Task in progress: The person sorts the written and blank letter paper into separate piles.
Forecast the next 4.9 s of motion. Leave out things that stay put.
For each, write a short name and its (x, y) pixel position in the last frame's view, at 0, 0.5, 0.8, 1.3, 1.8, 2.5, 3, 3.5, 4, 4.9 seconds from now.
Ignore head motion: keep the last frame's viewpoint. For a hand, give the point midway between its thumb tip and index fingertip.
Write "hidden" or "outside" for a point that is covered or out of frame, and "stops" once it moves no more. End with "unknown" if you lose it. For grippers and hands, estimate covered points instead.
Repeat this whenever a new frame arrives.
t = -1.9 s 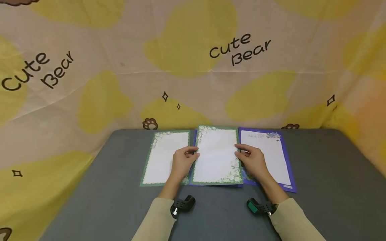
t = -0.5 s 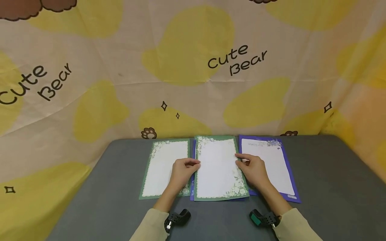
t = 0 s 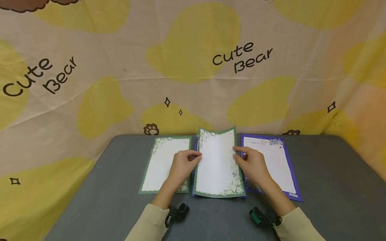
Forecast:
green-bordered letter paper: (218, 163) (207, 153) (195, 150) (177, 154) (173, 162) (173, 167) stops
left hand: (200, 157) (183, 148) (171, 146) (155, 150) (151, 157) (151, 165) (170, 155) (202, 163) (203, 166) (204, 167)
right hand: (231, 153) (222, 142) (210, 140) (193, 147) (188, 157) (189, 162) (197, 156) (224, 161) (227, 164) (226, 164)

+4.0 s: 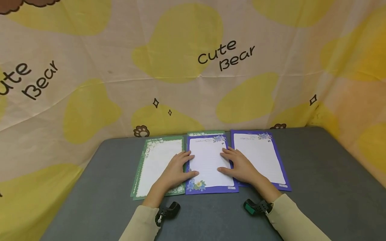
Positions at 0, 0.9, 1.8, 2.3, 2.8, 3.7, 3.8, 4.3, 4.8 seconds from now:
purple-bordered written letter paper: (209, 163) (208, 163) (213, 157) (221, 153) (240, 149) (259, 154) (259, 155) (256, 159) (258, 160)
left hand: (194, 164) (195, 165) (193, 156) (196, 150) (212, 142) (232, 147) (233, 149) (232, 155) (234, 157)
right hand: (217, 161) (217, 161) (229, 143) (237, 144) (257, 141) (271, 144) (271, 146) (269, 151) (269, 155)

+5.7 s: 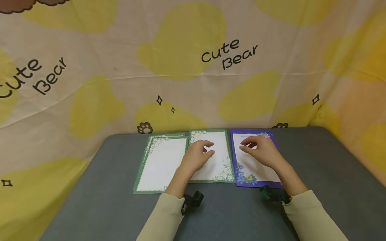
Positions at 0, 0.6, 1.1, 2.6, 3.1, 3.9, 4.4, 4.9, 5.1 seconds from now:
green-bordered letter paper: (213, 156) (213, 156) (213, 156) (212, 156) (215, 158) (215, 155) (213, 157) (206, 152) (201, 150)
left hand: (213, 148) (198, 153) (198, 158) (199, 156) (203, 155) (194, 145) (193, 144) (186, 142) (181, 140)
right hand: (239, 148) (221, 155) (220, 159) (224, 149) (228, 146) (227, 143) (226, 144) (222, 141) (216, 139)

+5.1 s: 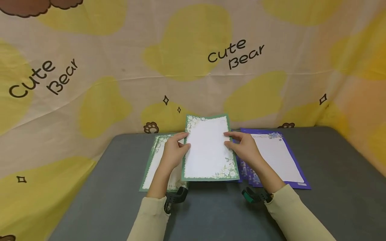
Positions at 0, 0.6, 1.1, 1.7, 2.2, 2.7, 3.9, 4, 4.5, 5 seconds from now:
green-bordered letter paper: (209, 148) (190, 146) (174, 151) (169, 160) stops
purple-bordered written letter paper: (218, 155) (218, 155) (218, 155) (218, 155) (218, 155) (218, 155) (218, 155) (218, 155) (220, 152) (221, 148)
left hand: (187, 139) (167, 137) (152, 143) (149, 154) (152, 157) (155, 150) (201, 156) (201, 158) (202, 158) (203, 155)
right hand: (222, 138) (203, 138) (186, 144) (181, 154) (180, 157) (187, 156) (224, 155) (225, 156) (225, 157) (231, 145)

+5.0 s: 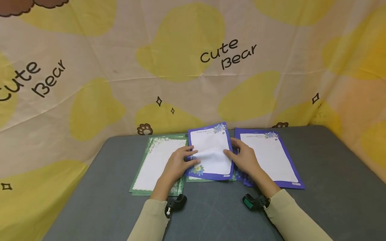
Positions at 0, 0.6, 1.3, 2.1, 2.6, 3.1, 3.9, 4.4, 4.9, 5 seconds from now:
purple-bordered written letter paper: (210, 152) (218, 146) (239, 148) (273, 155) (272, 162) (271, 162) (269, 161) (267, 158) stops
left hand: (197, 156) (194, 148) (208, 143) (244, 149) (245, 157) (243, 160) (243, 157) (213, 151) (194, 149) (194, 149)
right hand: (225, 145) (235, 140) (252, 138) (289, 146) (284, 152) (282, 157) (280, 158) (280, 155) (239, 148) (233, 148)

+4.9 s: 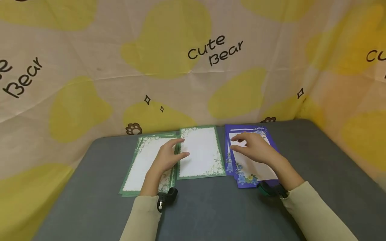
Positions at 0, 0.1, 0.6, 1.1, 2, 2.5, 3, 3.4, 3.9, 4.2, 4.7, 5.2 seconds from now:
green-bordered letter paper: (200, 151) (200, 151) (200, 151) (200, 151) (202, 151) (204, 151) (201, 147) (199, 146) (189, 144) (175, 152) (155, 163) (153, 164)
left hand: (185, 147) (185, 147) (186, 151) (186, 153) (188, 150) (188, 144) (180, 137) (179, 139) (167, 140) (153, 146) (137, 155) (135, 159)
right hand: (230, 144) (223, 144) (211, 149) (210, 153) (218, 138) (218, 138) (218, 135) (215, 139) (205, 139) (191, 145) (172, 155) (169, 156)

